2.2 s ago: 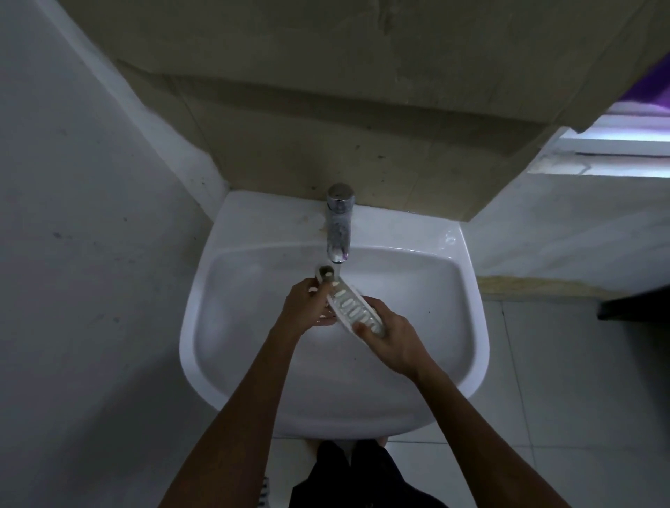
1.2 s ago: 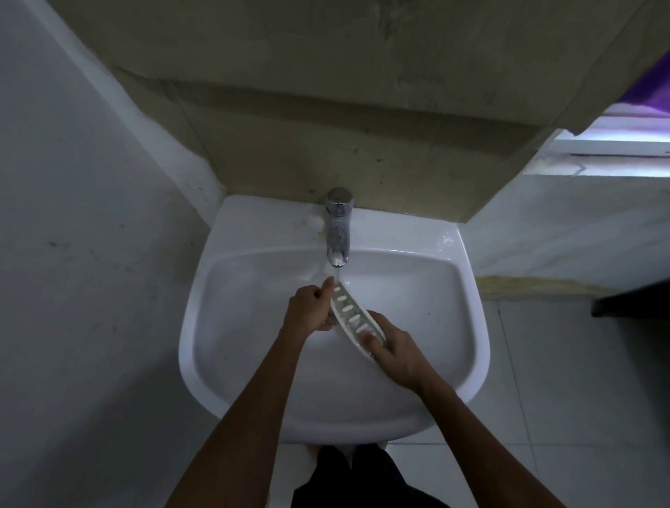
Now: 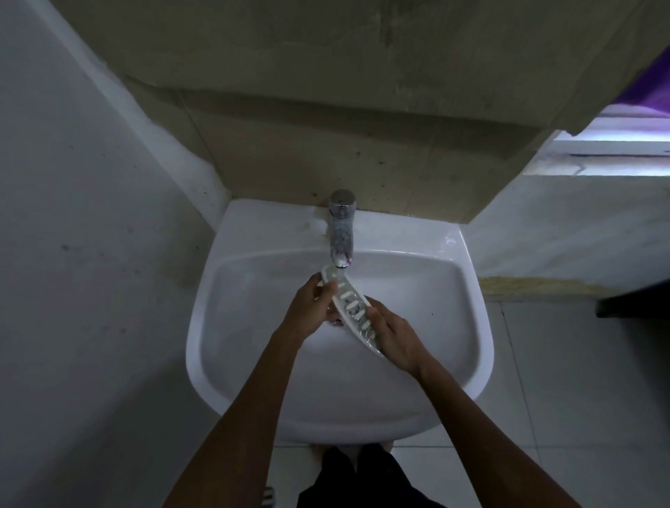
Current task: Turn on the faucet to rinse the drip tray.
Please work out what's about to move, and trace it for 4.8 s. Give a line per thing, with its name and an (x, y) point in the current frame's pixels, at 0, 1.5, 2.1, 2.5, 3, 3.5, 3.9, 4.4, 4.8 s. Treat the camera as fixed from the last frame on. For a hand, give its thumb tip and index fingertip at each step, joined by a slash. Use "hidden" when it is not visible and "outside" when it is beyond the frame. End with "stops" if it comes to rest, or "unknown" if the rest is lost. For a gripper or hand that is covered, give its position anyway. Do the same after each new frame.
white slotted drip tray: (355, 311) (360, 311) (365, 305) (371, 304) (359, 297) (344, 293) (346, 294) (342, 305) (330, 307)
left hand: (336, 281)/(336, 277) (326, 282)/(330, 277) (320, 287)/(331, 287) (324, 295)/(333, 288) (315, 295)/(318, 291) (302, 291)/(294, 296) (322, 295)/(298, 286) (324, 299)/(302, 307) (324, 304)/(294, 319)
right hand: (371, 306)/(358, 294) (376, 301)/(363, 305) (391, 289)/(393, 302) (402, 289)/(409, 304) (394, 282)/(398, 276) (384, 283)/(382, 273) (385, 282)/(381, 271) (374, 285)/(369, 275) (355, 294)/(358, 281)

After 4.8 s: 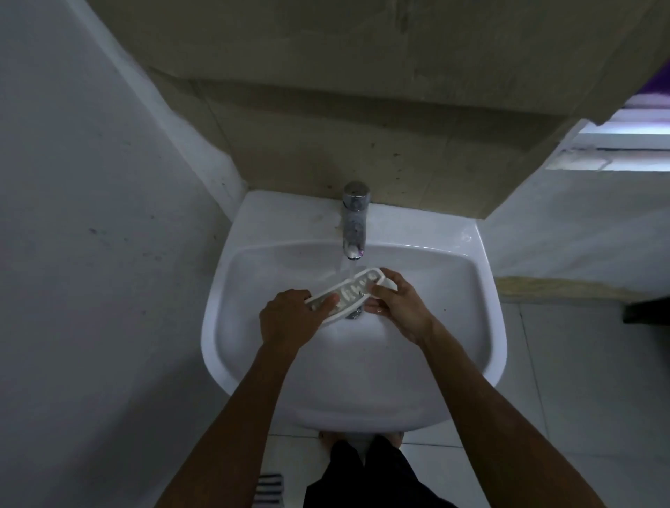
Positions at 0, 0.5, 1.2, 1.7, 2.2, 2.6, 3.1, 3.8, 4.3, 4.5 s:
white slotted drip tray: (341, 299) (345, 296) (336, 319) (334, 310) (340, 299) (344, 276) (344, 281) (348, 287) (367, 289) (363, 287)
left hand: (335, 295)/(306, 309) (341, 289)/(317, 309) (338, 294)/(326, 318) (335, 294)/(318, 311) (333, 278)/(322, 287) (311, 277)/(288, 276) (320, 275)/(313, 274) (321, 274)/(323, 271) (344, 273)/(347, 273) (341, 269)/(344, 271)
right hand: (367, 286)/(371, 274) (372, 280)/(371, 261) (360, 291)/(356, 271) (352, 300)/(359, 278) (373, 286)/(364, 280) (391, 285)/(390, 278) (395, 291)/(390, 280) (397, 285)/(382, 286) (407, 292)/(395, 297) (399, 294)/(389, 297)

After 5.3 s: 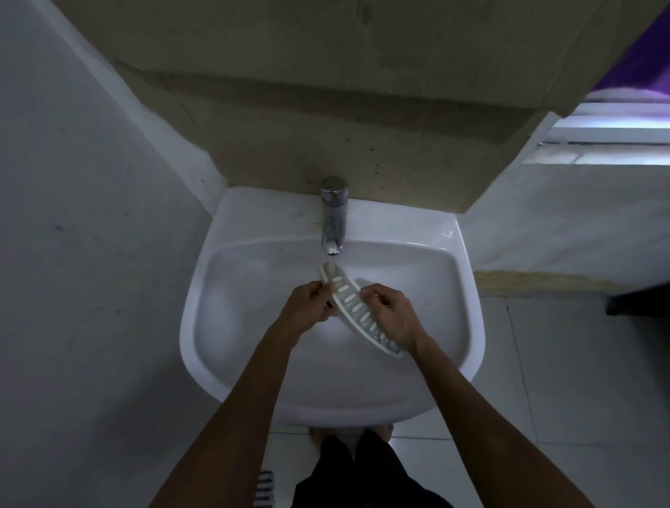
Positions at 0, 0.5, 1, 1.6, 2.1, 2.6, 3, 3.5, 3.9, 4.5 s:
white slotted drip tray: (358, 312) (366, 320) (347, 319) (347, 295) (354, 293) (350, 302) (347, 302) (334, 284) (315, 275) (320, 277)
left hand: (333, 284)/(338, 290) (334, 287)/(336, 300) (325, 267)/(313, 282) (325, 272)/(320, 270) (337, 266)/(337, 273) (335, 270)/(325, 276) (339, 275)/(321, 278) (310, 267)/(315, 278) (323, 272)/(305, 270) (317, 270)/(302, 288)
right hand: (366, 292)/(358, 298) (372, 300)/(364, 310) (348, 299)/(340, 314) (346, 310)/(352, 288) (347, 297)/(357, 286) (343, 292)/(345, 300) (348, 283)/(339, 304) (353, 272)/(344, 286) (328, 277)/(353, 260) (356, 262)/(352, 264)

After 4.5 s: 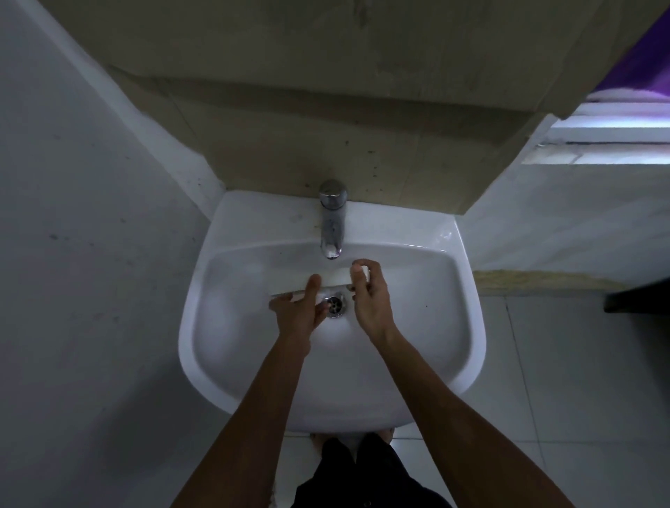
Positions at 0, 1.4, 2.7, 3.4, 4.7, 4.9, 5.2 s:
white slotted drip tray: (319, 281) (330, 294) (329, 278) (320, 308) (333, 300) (328, 288) (323, 281)
left hand: (316, 274)/(302, 292) (320, 261)/(342, 281) (293, 277)/(301, 281) (333, 300)/(319, 305) (328, 284)/(324, 291) (322, 282)/(323, 284) (310, 277)/(317, 278)
right hand: (356, 265)/(352, 267) (332, 261)/(315, 269) (348, 263)/(370, 256) (352, 264)/(337, 267) (332, 285)/(325, 286) (336, 284)/(348, 280) (349, 265)/(364, 266)

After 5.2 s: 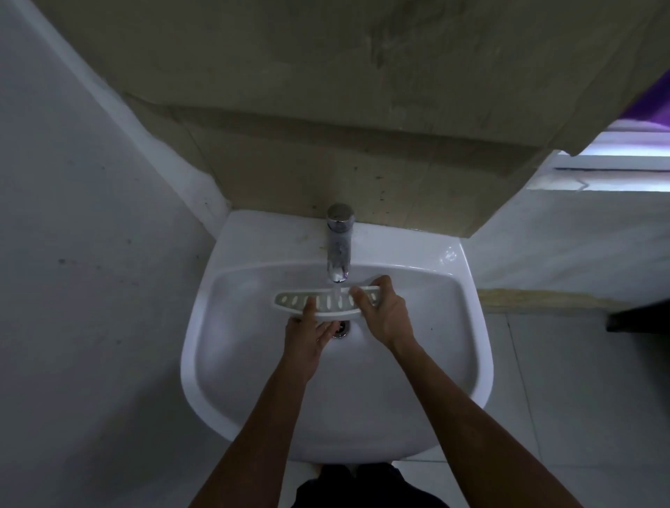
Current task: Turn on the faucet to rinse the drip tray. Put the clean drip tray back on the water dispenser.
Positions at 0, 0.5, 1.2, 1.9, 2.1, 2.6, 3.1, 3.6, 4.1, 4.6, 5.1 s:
white slotted drip tray: (328, 303) (348, 306) (346, 305) (351, 316) (350, 314) (350, 319) (345, 330) (341, 331) (341, 333) (340, 332) (350, 312)
left hand: (315, 299)/(322, 300) (304, 294)/(312, 302) (300, 305)/(298, 291) (298, 324)/(296, 305) (294, 318)/(298, 306) (293, 327)/(300, 312) (287, 317)/(297, 329) (279, 314)/(290, 327) (281, 309)/(290, 324) (280, 310)/(290, 325) (292, 295)/(302, 310)
right hand: (355, 287)/(369, 288) (400, 285)/(387, 297) (401, 290)/(389, 287) (413, 303)/(392, 301) (409, 299)/(389, 298) (408, 306)/(398, 312) (399, 294)/(395, 311) (370, 245)/(354, 212) (367, 246)/(347, 213) (374, 271)/(364, 236) (408, 283)/(405, 303)

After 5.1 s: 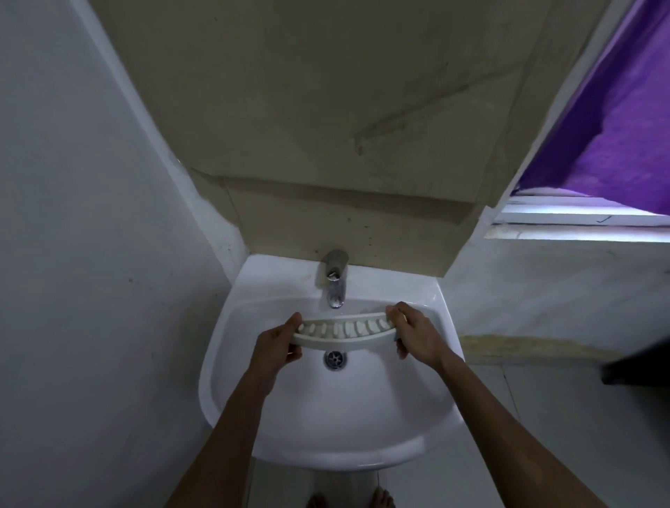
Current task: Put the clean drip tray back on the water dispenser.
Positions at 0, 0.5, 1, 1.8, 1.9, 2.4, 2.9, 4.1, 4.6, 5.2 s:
white slotted drip tray: (344, 331) (375, 323) (494, 353) outside outside outside outside outside outside outside
left hand: (298, 315)/(306, 330) (329, 304)/(335, 319) (440, 311)/(445, 323) outside outside outside outside outside stops
right hand: (391, 306)/(389, 324) (430, 303)/(424, 324) (575, 369)/(552, 380) outside outside outside outside outside outside outside

